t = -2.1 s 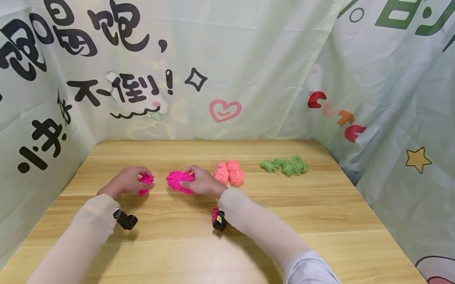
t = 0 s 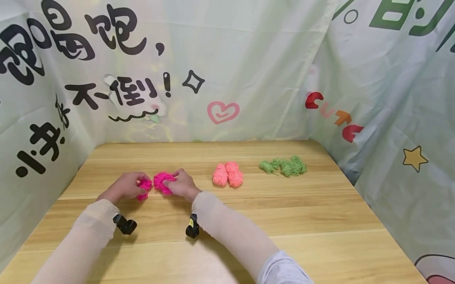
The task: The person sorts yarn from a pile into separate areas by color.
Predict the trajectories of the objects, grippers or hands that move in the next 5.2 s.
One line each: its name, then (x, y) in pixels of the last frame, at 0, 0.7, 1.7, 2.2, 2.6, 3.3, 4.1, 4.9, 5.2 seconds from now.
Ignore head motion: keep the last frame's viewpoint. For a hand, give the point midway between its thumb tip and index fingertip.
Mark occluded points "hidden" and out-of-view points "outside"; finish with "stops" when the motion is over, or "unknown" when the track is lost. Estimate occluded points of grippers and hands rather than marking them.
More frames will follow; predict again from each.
left hand: (151, 189) (149, 187) (149, 185) (148, 185) (147, 184) (144, 177) (140, 174) (138, 170) (138, 169)
right hand: (170, 180) (164, 183) (162, 185) (166, 183) (173, 177) (187, 171) (206, 184) (214, 207) (216, 213)

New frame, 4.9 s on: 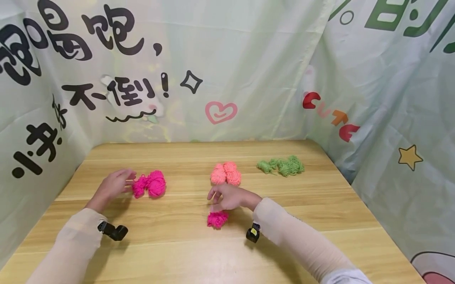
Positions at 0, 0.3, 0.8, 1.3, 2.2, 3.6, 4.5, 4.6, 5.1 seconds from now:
small magenta yarn bundle: (218, 219) (218, 219) (218, 218) (218, 219) (217, 218) (208, 209) (204, 205) (203, 204) (200, 202)
right hand: (212, 207) (214, 213) (217, 220) (218, 222) (217, 219) (208, 210) (203, 205) (202, 205) (198, 203)

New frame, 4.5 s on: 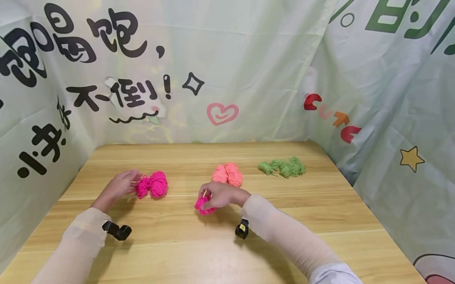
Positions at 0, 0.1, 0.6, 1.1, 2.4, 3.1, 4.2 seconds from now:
small magenta yarn bundle: (205, 205) (205, 204) (201, 202) (198, 197) (189, 189) (186, 186) (180, 186)
right hand: (204, 206) (203, 205) (199, 203) (197, 198) (188, 188) (186, 185) (182, 184)

